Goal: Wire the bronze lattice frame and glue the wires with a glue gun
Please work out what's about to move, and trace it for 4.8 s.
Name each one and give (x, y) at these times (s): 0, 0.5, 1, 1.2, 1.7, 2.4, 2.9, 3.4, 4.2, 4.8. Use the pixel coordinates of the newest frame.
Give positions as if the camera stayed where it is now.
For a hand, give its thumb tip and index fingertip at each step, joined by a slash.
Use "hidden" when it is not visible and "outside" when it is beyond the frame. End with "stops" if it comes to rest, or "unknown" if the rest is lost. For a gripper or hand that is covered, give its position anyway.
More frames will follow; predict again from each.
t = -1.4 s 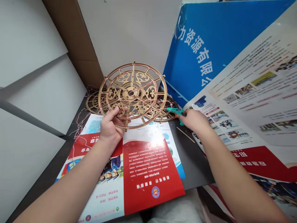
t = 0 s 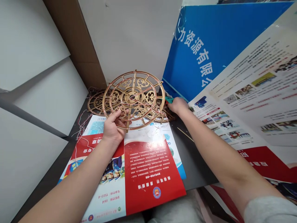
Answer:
round bronze lattice frame with wires: (134, 100) (133, 99) (137, 102) (135, 101) (131, 102) (135, 102) (140, 101) (144, 103) (150, 105) (150, 104)
left hand: (121, 111)/(122, 110) (121, 111)/(123, 110) (127, 113)/(127, 111) (125, 111)/(125, 111) (122, 112)/(123, 112) (127, 112)/(127, 111) (131, 114)/(131, 111) (135, 116)/(135, 113) (141, 120)/(141, 117) (142, 121)/(142, 117)
right hand: (168, 104)/(173, 105) (171, 101)/(174, 102) (172, 100)/(171, 103) (181, 101)/(178, 104) (170, 110)/(173, 109) (165, 106)/(166, 105) (164, 114)/(165, 111) (158, 118)/(158, 116) (153, 123)/(155, 123) (153, 123)/(153, 124)

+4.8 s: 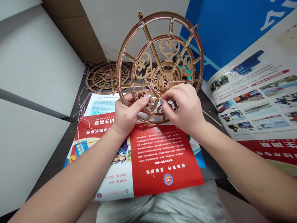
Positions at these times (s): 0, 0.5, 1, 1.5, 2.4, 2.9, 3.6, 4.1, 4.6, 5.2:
round bronze lattice frame with wires: (161, 69) (160, 72) (160, 73) (159, 74) (158, 75) (159, 75) (159, 76) (159, 74) (160, 72) (161, 70)

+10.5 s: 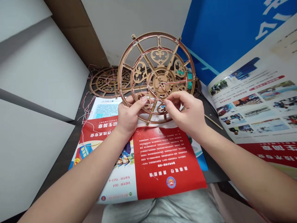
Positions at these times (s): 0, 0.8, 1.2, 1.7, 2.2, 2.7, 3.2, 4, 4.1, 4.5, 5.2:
round bronze lattice frame with wires: (157, 79) (153, 62) (165, 63) (164, 68) (159, 66) (161, 65) (162, 63) (164, 67) (165, 65) (167, 64) (172, 61)
left hand: (147, 96)/(148, 95) (145, 94)/(146, 90) (155, 99)/(155, 93) (156, 100)/(156, 97) (152, 98)/(153, 97) (154, 99)/(154, 96) (154, 99)/(154, 95) (156, 101)/(157, 96) (157, 101)/(157, 97) (157, 103)/(156, 96) (158, 105)/(157, 95)
right hand: (167, 103)/(167, 103) (165, 103)/(166, 100) (162, 103)/(164, 105) (163, 105)/(165, 108) (161, 105)/(160, 108) (164, 101)/(165, 105) (169, 97)/(164, 102) (166, 99)/(164, 104) (166, 100)/(164, 105) (165, 101)/(163, 104) (166, 99)/(168, 108)

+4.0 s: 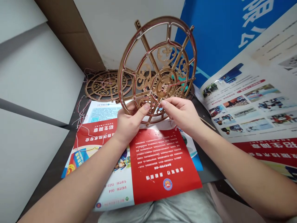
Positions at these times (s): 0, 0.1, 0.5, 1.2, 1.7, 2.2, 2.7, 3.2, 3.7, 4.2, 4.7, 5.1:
round bronze lattice frame with wires: (158, 72) (159, 70) (160, 69) (165, 66) (163, 66) (165, 66) (164, 65) (158, 68) (158, 68) (158, 69) (161, 67) (161, 68)
right hand: (161, 102)/(159, 107) (161, 103)/(159, 107) (160, 104)/(158, 107) (160, 102)/(163, 110) (159, 101)/(163, 111) (160, 101)/(165, 111) (160, 101)/(164, 111) (160, 101)/(164, 112) (161, 100)/(165, 110) (160, 101)/(164, 111) (160, 100)/(166, 112) (161, 100)/(168, 112)

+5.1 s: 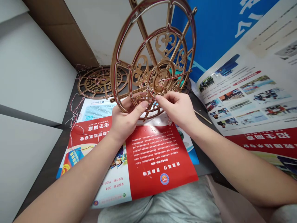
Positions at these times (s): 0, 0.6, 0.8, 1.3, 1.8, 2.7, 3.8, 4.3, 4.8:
round bronze lattice frame with wires: (154, 61) (156, 44) (152, 45) (162, 77) (164, 117) (148, 154) (180, 173) (180, 171) (178, 168)
left hand: (149, 102)/(147, 94) (147, 107)/(146, 92) (152, 111)/(150, 90) (144, 161)/(156, 137) (169, 193)/(160, 156) (154, 216)/(157, 196) outside outside unknown
right hand: (156, 96)/(163, 108) (157, 94)/(207, 53) (161, 91)/(214, 48) (172, 102)/(210, 57) (176, 132)/(199, 85) (161, 158)/(157, 119) (204, 183)/(192, 137) (286, 195)/(280, 185) (244, 195)/(242, 190)

